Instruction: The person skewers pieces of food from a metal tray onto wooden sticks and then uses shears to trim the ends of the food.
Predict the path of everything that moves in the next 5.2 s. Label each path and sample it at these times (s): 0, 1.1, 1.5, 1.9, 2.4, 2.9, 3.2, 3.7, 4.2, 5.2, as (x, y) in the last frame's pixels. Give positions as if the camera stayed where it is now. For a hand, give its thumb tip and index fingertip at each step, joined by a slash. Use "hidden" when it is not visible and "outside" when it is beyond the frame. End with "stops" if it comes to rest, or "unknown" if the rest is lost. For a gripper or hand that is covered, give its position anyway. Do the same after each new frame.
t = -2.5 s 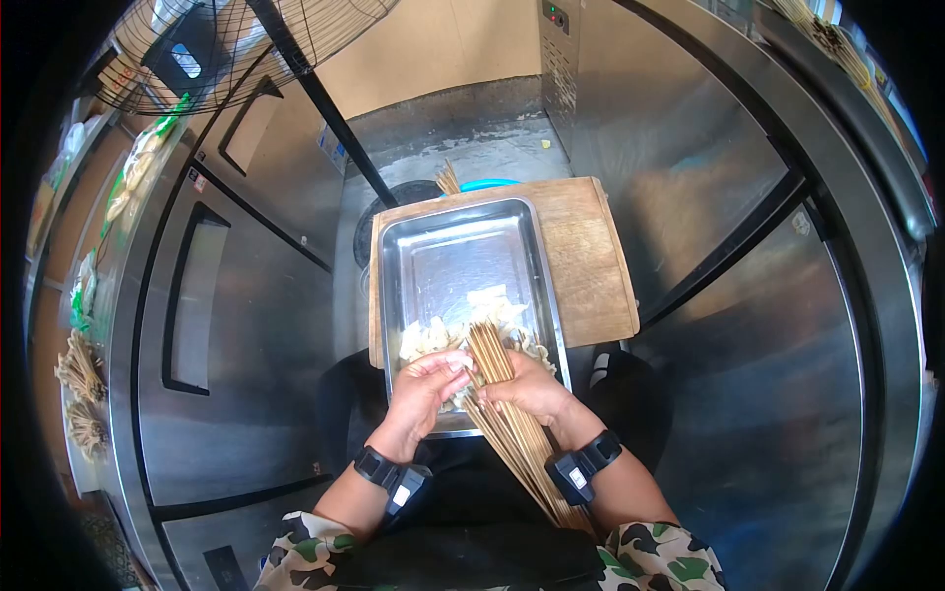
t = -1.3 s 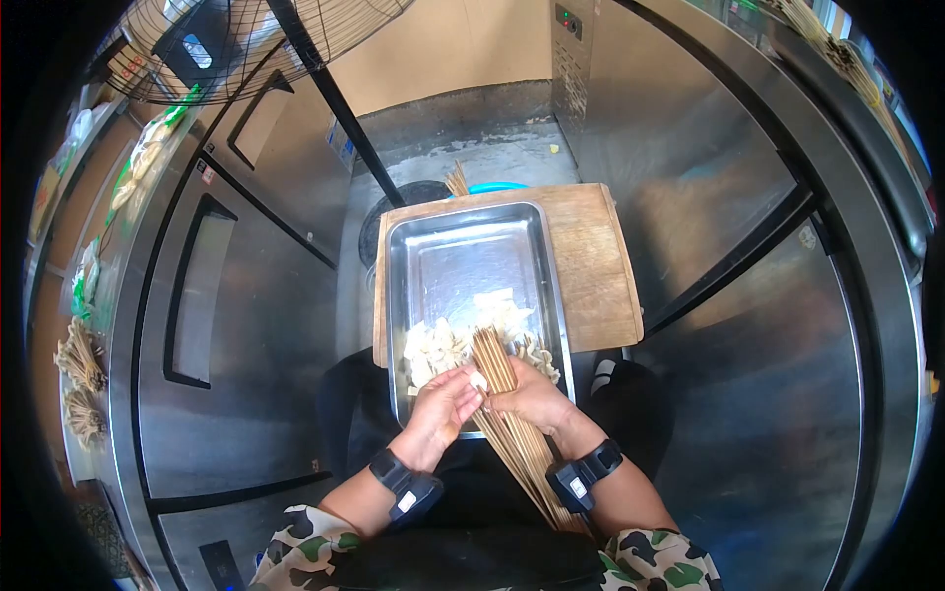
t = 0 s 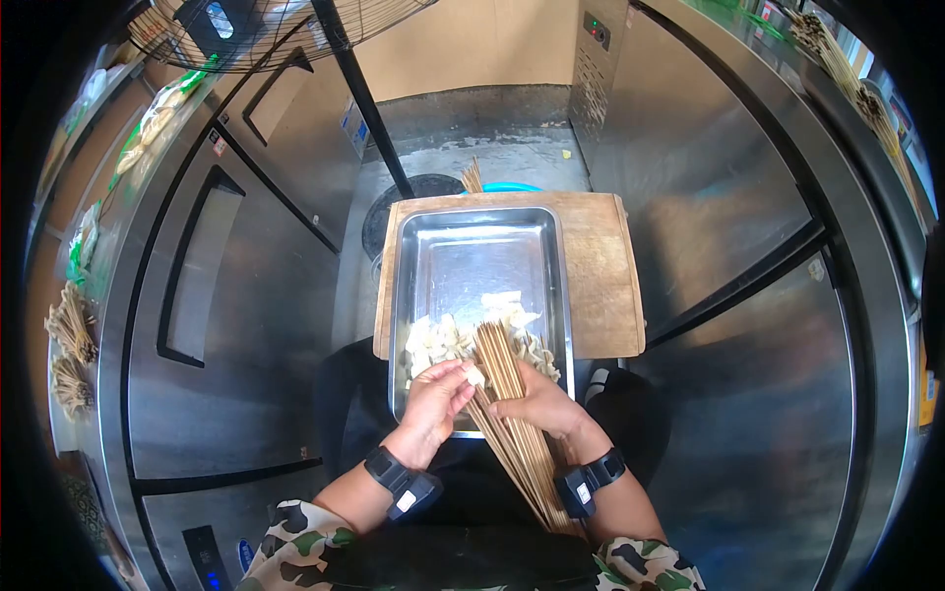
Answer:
pale food slice: (474, 374) (471, 358) (479, 355) hidden hidden hidden hidden hidden hidden hidden
left hand: (465, 367)/(465, 363) (467, 347)/(467, 347) (482, 353)/(478, 351) (484, 352)/(484, 351) (480, 357)/(473, 332) (442, 392)/(446, 389) (442, 394)/(448, 385) (445, 374)/(449, 363) (443, 344)/(445, 342) (462, 345)/(462, 334)
right hand: (491, 409)/(488, 362) (494, 396)/(492, 361) (492, 389)/(488, 378) (491, 390)/(490, 380) (496, 391)/(493, 378) (506, 385)/(510, 372) (505, 386)/(509, 372) (500, 387)/(502, 374) (489, 394)/(495, 383) (487, 395)/(490, 381)

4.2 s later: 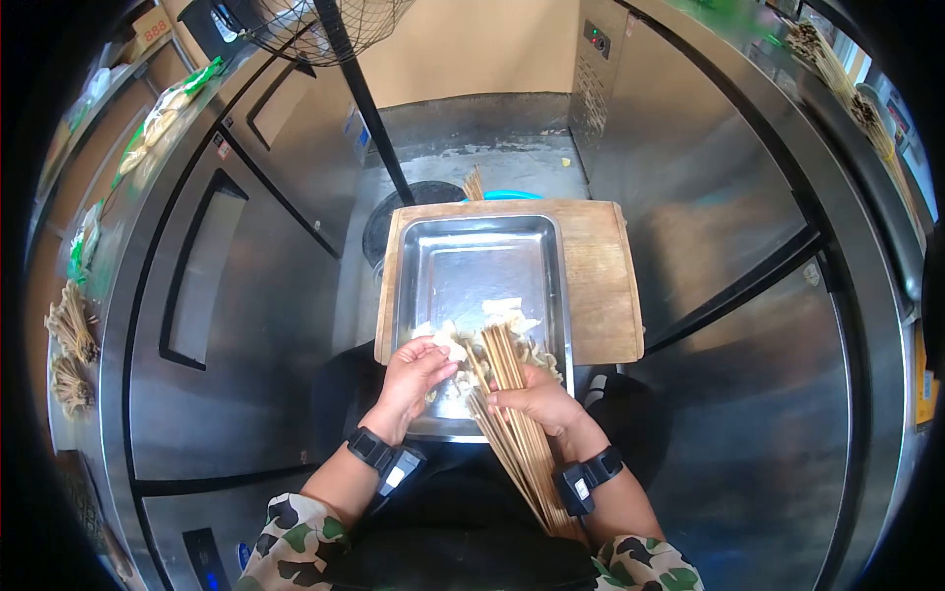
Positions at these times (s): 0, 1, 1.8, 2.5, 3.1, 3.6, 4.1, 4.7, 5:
pale food slice: (453, 350) (462, 346) (471, 356) (468, 362) (480, 374) hidden hidden hidden hidden
left hand: (445, 348)/(447, 346) (464, 350)/(464, 339) (464, 344)/(466, 335) (463, 347)/(467, 350) (474, 363)/(471, 360) (478, 353)/(481, 352) (476, 355)/(477, 354) (464, 364)/(457, 339) (452, 359)/(455, 344)

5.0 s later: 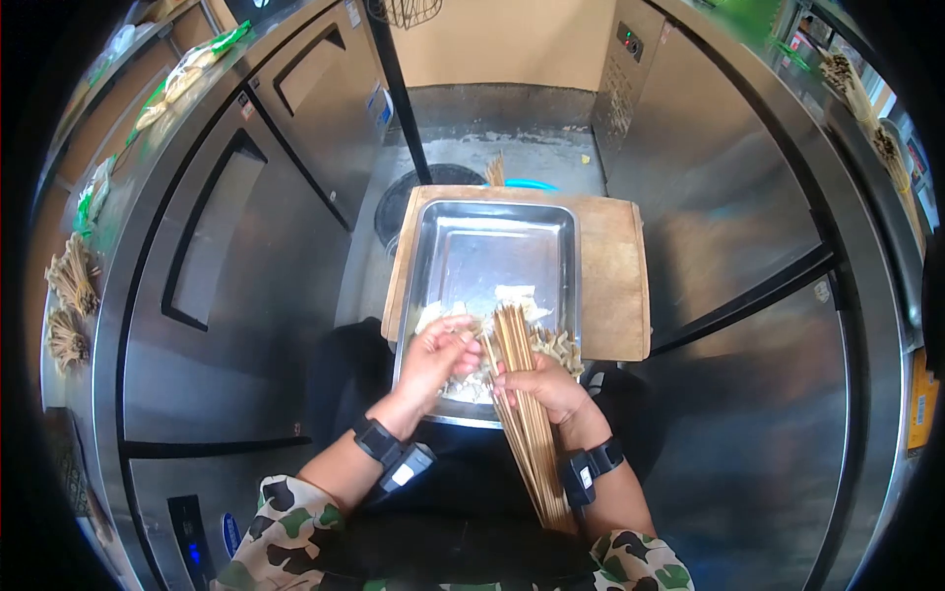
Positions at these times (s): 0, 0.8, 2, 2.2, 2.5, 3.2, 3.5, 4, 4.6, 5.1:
pale food slice: hidden (448, 342) (466, 314) (468, 313) (472, 315) (473, 317) (484, 330) (478, 323) (479, 338) (485, 352)
left hand: (467, 338)/(470, 324) (444, 333)/(446, 333) (467, 318)/(464, 306) (468, 317)/(466, 305) (470, 320)/(469, 308) (472, 324)/(470, 312) (478, 338)/(480, 327) (477, 328)/(473, 313) (473, 325)/(478, 324) (478, 338)/(478, 338)

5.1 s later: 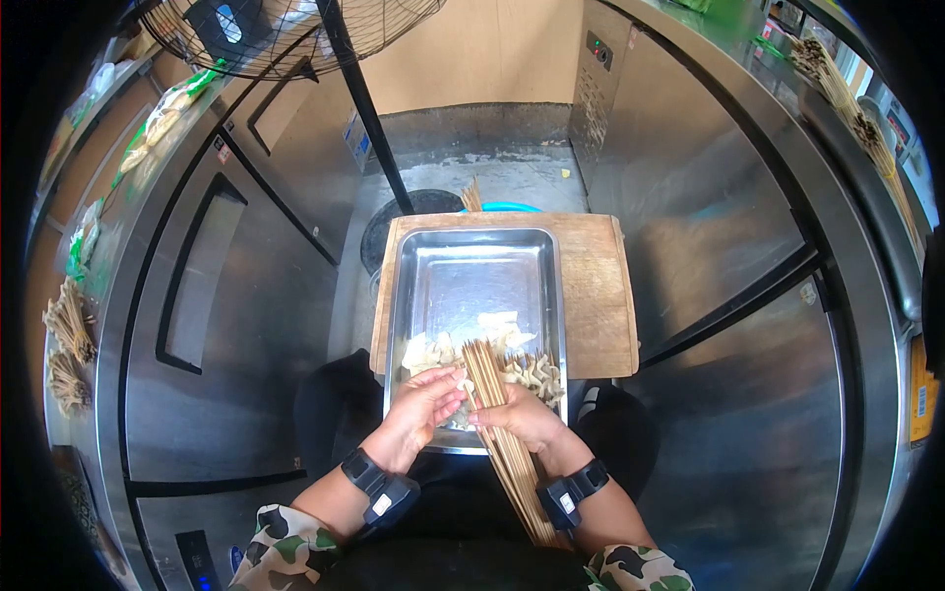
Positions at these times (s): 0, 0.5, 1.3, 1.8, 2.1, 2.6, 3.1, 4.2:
bundle of wooden skewers: (503, 439) (501, 440) (503, 439) (502, 439) (492, 448) (475, 449) (473, 442) (480, 440)
left hand: (457, 371)/(458, 370) (447, 359)/(456, 349) (452, 369)/(457, 359) (456, 380)/(457, 370) (448, 380)/(446, 374) (451, 388)/(458, 381) (443, 378)/(448, 372) (453, 391)/(438, 378)
right hand: (470, 416)/(473, 406) (468, 418)/(473, 407) (470, 417)/(476, 407) (471, 415)/(471, 402) (468, 444)/(469, 408) (457, 441)/(461, 414) (459, 429)/(464, 413) (467, 420)/(472, 413)

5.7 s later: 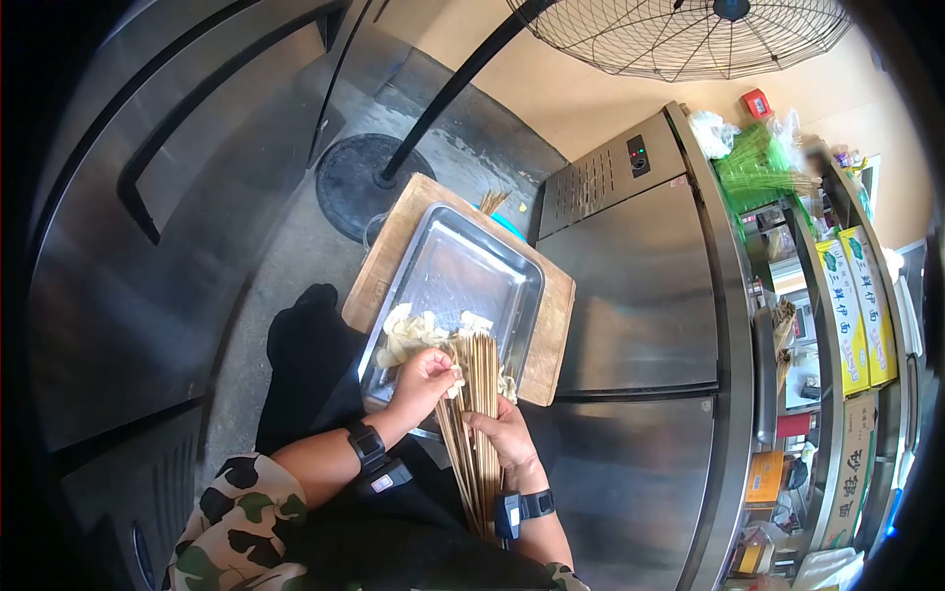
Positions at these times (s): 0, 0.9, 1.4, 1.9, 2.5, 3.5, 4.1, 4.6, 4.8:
pale food slice: hidden hidden hidden hidden hidden (437, 354) (445, 361) (449, 371) (451, 373)
left hand: (459, 371)/(452, 369) (454, 363)/(453, 364) (443, 363)/(445, 365) (454, 377)/(456, 363) (429, 346)/(434, 337) (435, 345)/(439, 347) (447, 357)/(451, 354) (449, 376)/(449, 373) (452, 379)/(455, 376)
right hand: (467, 415)/(469, 401) (455, 415)/(449, 410) stops

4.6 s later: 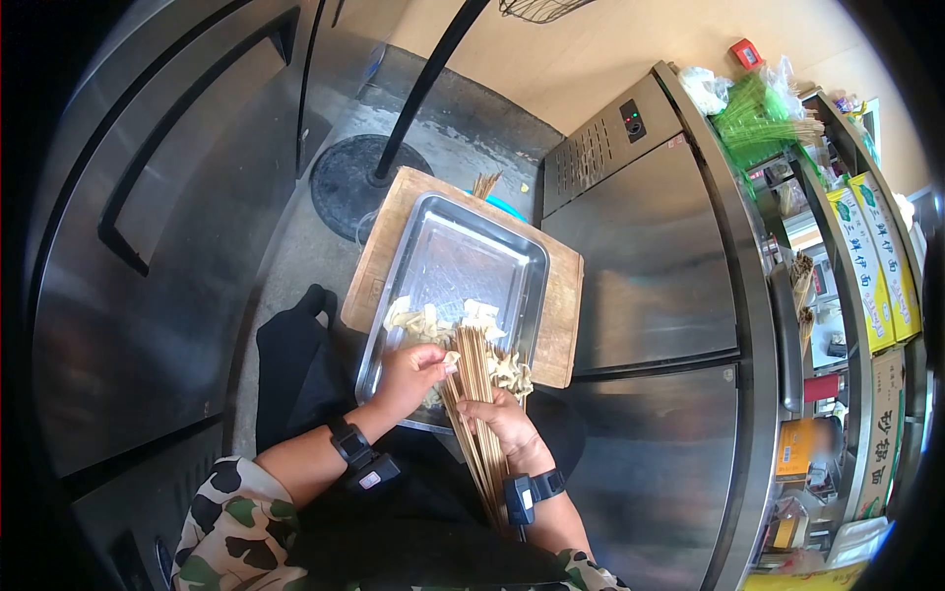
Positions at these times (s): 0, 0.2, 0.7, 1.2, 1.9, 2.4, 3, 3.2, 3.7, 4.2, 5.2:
left hand: (450, 366)/(450, 363) (453, 369)/(457, 366) (449, 356)/(446, 360) (448, 353)/(452, 339) (459, 370)/(462, 362) (453, 359)/(458, 350) (444, 345)/(444, 337) (446, 349)/(447, 339) (450, 358)/(451, 348) (459, 375)/(459, 368) (456, 372)/(458, 363)

